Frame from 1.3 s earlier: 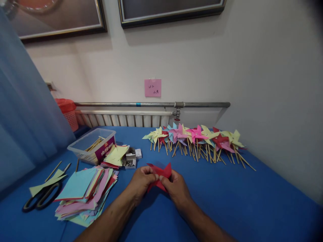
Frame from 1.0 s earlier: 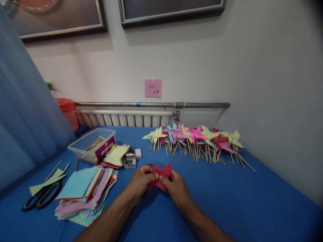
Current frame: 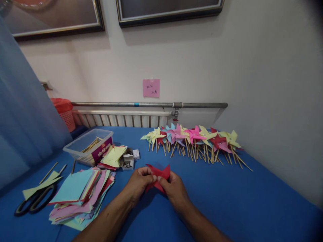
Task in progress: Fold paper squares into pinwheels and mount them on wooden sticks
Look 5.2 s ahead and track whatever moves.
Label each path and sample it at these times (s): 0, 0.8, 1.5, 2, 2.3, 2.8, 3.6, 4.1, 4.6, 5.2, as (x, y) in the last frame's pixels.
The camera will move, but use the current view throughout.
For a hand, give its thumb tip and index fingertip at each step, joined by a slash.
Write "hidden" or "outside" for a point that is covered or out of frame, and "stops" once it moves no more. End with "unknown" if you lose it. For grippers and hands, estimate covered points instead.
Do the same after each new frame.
left hand: (159, 177)/(152, 177) (131, 162)/(130, 165) (132, 161)/(135, 161) (133, 162)/(134, 165) (134, 161)/(134, 162) (129, 162)/(127, 164) (126, 165)/(127, 167) (126, 161)/(126, 165) (126, 158)/(127, 160) (145, 174)/(147, 179)

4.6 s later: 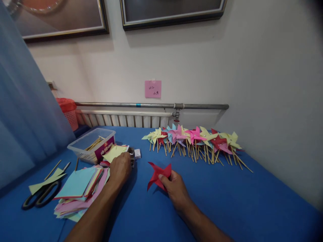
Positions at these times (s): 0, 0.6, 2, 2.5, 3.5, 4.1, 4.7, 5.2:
left hand: (128, 157)/(128, 160) (146, 173)/(148, 178) (158, 175)/(157, 178) (158, 174)/(156, 178) stops

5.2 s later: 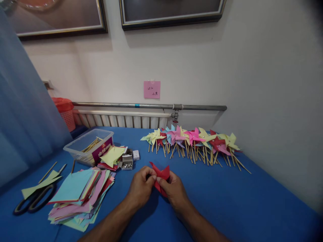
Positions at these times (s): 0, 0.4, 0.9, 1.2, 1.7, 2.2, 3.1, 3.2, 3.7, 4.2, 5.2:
left hand: (154, 176)/(155, 179) (154, 176)/(156, 180) (156, 171)/(153, 170) (161, 177)/(154, 179) (159, 178)/(156, 180) (159, 179)/(156, 181) (160, 180)/(156, 182) (160, 180)/(156, 182) (156, 172)/(152, 179) (156, 173)/(152, 179) (155, 172)/(152, 176)

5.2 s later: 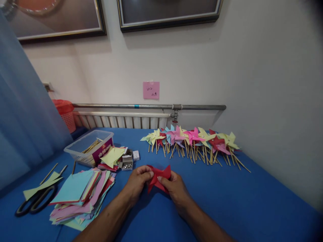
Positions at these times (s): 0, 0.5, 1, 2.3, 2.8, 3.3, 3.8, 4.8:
red paper pinwheel: (159, 177) (160, 179) (161, 180) (163, 173) stops
left hand: (155, 172)/(152, 175) (151, 176)/(159, 170) (152, 177)/(159, 174) (153, 177)/(156, 163) (154, 176)/(155, 164) (154, 178)/(156, 166) (154, 176)/(155, 165) (155, 177)/(156, 168)
right hand: (156, 176)/(156, 173) (155, 179)/(155, 178) (155, 179)/(155, 179) (160, 172)/(159, 169) stops

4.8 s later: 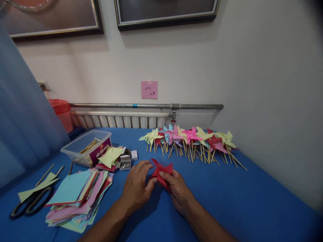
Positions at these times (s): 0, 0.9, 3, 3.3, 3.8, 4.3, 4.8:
wooden stick: hidden hidden hidden (109, 138) (145, 161) (145, 169) (147, 177)
left hand: (153, 176)/(154, 167) (153, 177)/(154, 170) (90, 133)/(88, 140) (107, 133)/(109, 133) (144, 164)/(147, 166) (142, 172)/(146, 174) (145, 176)/(149, 180)

